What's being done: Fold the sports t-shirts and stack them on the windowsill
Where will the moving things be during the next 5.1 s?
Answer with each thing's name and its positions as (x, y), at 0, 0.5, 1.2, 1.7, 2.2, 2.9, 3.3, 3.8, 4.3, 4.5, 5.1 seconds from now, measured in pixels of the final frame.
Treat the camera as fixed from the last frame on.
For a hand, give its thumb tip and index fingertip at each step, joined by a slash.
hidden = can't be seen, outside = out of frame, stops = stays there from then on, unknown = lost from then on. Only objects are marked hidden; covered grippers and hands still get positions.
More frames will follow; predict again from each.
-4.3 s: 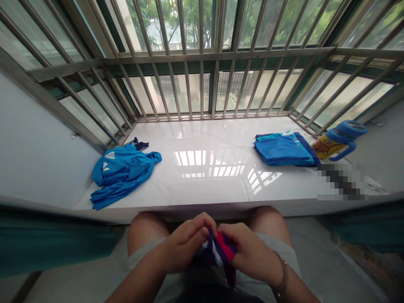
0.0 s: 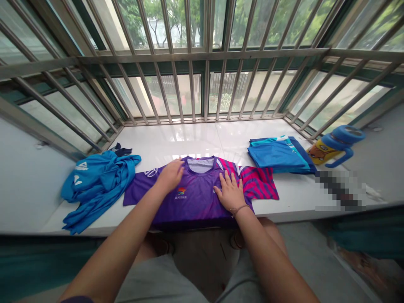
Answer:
purple and pink sports t-shirt: (200, 195) (204, 197) (203, 197) (201, 199) (201, 200) (205, 194) (209, 193) (209, 193) (209, 196) (207, 195) (205, 192)
left hand: (182, 168)/(184, 162) (207, 177)/(206, 167) (207, 177)/(205, 167) (207, 177)/(205, 167) (207, 177)/(205, 167) (211, 166)/(209, 159) (227, 165)/(227, 157) (226, 165)/(226, 158) (224, 166)/(228, 158) (198, 172)/(202, 167) (145, 188)/(144, 192)
right hand: (216, 185)/(219, 173) (274, 184)/(276, 185) (280, 173)/(278, 177) (227, 222)/(226, 224) (253, 202)/(245, 196) (256, 193)/(255, 195) (262, 191)/(259, 190) (259, 189)/(257, 189) (245, 194)/(248, 181) stops

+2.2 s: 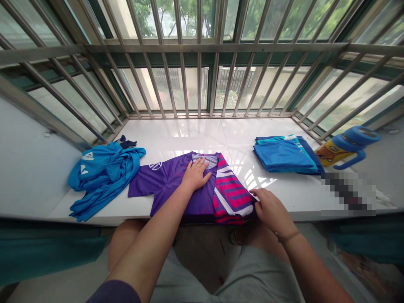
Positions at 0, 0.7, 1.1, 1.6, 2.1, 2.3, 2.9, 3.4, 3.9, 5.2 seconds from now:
purple and pink sports t-shirt: (204, 195) (208, 190) (212, 189) (212, 189) (212, 192) (210, 191) (208, 188) stops
left hand: (211, 173)/(209, 163) (215, 162)/(214, 156) (232, 162)/(232, 154) (230, 162)/(231, 155) (229, 163)/(233, 155) (202, 168)/(207, 163) (149, 181)/(147, 184) (182, 208)/(183, 206) (165, 198)/(168, 186) (173, 196)/(181, 184)
right hand: (257, 200)/(249, 194) (260, 191)/(259, 193) (266, 190)/(263, 189) (263, 187)/(261, 187) (248, 192)/(252, 179) (249, 191)/(253, 179) (249, 190)/(252, 179) (249, 190)/(252, 179) (233, 195)/(233, 184) (204, 180)/(204, 179)

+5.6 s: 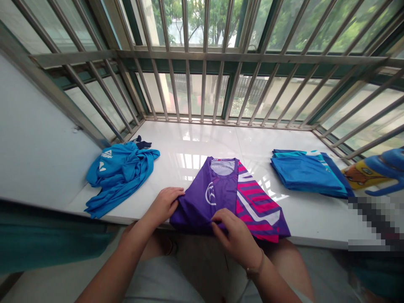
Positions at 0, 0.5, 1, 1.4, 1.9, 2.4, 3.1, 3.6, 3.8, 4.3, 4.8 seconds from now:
purple and pink sports t-shirt: (222, 199) (223, 198) (226, 198) (223, 198) (222, 199) (220, 190) (221, 197) (221, 198) (220, 199) (220, 199) (222, 191)
left hand: (176, 199)/(185, 195) (175, 201)/(185, 195) (215, 172)/(215, 165) (204, 160)/(205, 156) (208, 161)/(205, 162) (208, 141)/(205, 141) (194, 195)/(198, 198) (191, 165)/(199, 164) (191, 165)/(195, 165) (197, 163)/(192, 161) (196, 153)/(191, 152)
right hand: (214, 223)/(211, 224) (212, 219)/(209, 213) (211, 221)/(206, 210) (213, 220)/(209, 206) (238, 164)/(240, 162) (238, 145)/(239, 147) (247, 206)/(244, 208) (258, 178)/(251, 174) (258, 170)/(253, 171) (250, 170)/(251, 168) (255, 154)/(253, 155)

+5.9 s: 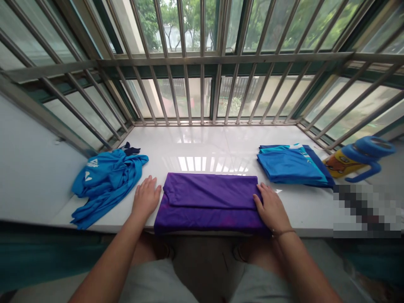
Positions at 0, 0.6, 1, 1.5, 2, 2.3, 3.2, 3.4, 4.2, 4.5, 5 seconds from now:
purple and pink sports t-shirt: (212, 203) (213, 201) (212, 201) (212, 200) (213, 202) (213, 202) (212, 203) (213, 203) (213, 209) (211, 216) (212, 198)
left hand: (158, 185)/(156, 179) (149, 186)/(153, 184) (156, 184)/(154, 192) (161, 182)/(160, 190) (169, 184)/(163, 187) (167, 185)/(166, 193) (164, 188)/(168, 186) (160, 190)/(164, 188) (164, 231)/(163, 235) (150, 234)/(152, 234) (175, 205)/(174, 198)
right hand: (254, 194)/(255, 184) (254, 193)/(256, 185) (255, 193)/(256, 186) (258, 191)/(260, 191) (265, 190)/(262, 195) (260, 190)/(260, 195) (261, 192)/(260, 192) (266, 194)/(265, 193) (266, 234)/(269, 240) (279, 235)/(279, 229) (258, 197)/(261, 191)

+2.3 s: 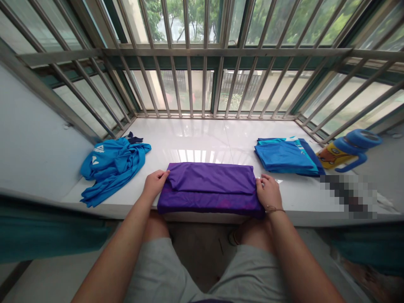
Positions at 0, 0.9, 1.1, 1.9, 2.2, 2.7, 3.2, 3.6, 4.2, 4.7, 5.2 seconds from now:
purple and pink sports t-shirt: (211, 189) (211, 189) (211, 188) (211, 194) (210, 199) (211, 184) (210, 184) (210, 184) (210, 183) stops
left hand: (169, 171)/(168, 179) (166, 174)/(170, 173) (162, 176)/(166, 174) (166, 211)/(165, 215) (154, 212)/(155, 213) (177, 189)/(176, 183) (168, 185)/(169, 183) (168, 173)/(166, 176) (165, 171)/(162, 172) (165, 173)/(169, 176) (179, 180)/(182, 181)
right hand: (256, 179)/(255, 183) (256, 180)/(255, 180) (261, 181)/(260, 181) (260, 215)/(262, 222) (271, 215)/(271, 211) (254, 184)/(257, 179) (253, 184)/(260, 183) (256, 180)/(258, 183) (257, 179)/(260, 179) (252, 184)/(257, 190) (242, 171)/(245, 168)

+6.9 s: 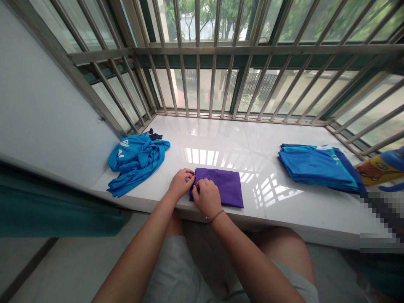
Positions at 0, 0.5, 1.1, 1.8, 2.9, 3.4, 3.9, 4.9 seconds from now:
purple and pink sports t-shirt: (218, 187) (217, 187) (217, 187) (215, 186) hidden (321, 162) stops
blue t-shirt with white logo: (138, 162) (138, 162) (138, 162) (138, 162) (138, 162) (138, 162) (138, 162) (211, 207)
left hand: (193, 177)/(192, 182) (195, 174)/(194, 181) (194, 176)/(201, 173) (192, 172)/(196, 168) (194, 173)/(195, 173) (194, 174)/(195, 173) (176, 170)/(172, 166) (236, 263)/(234, 251)
right hand: (195, 187)/(197, 189) (193, 198)/(194, 196) (203, 198)/(203, 200) (233, 191)/(244, 185) unknown

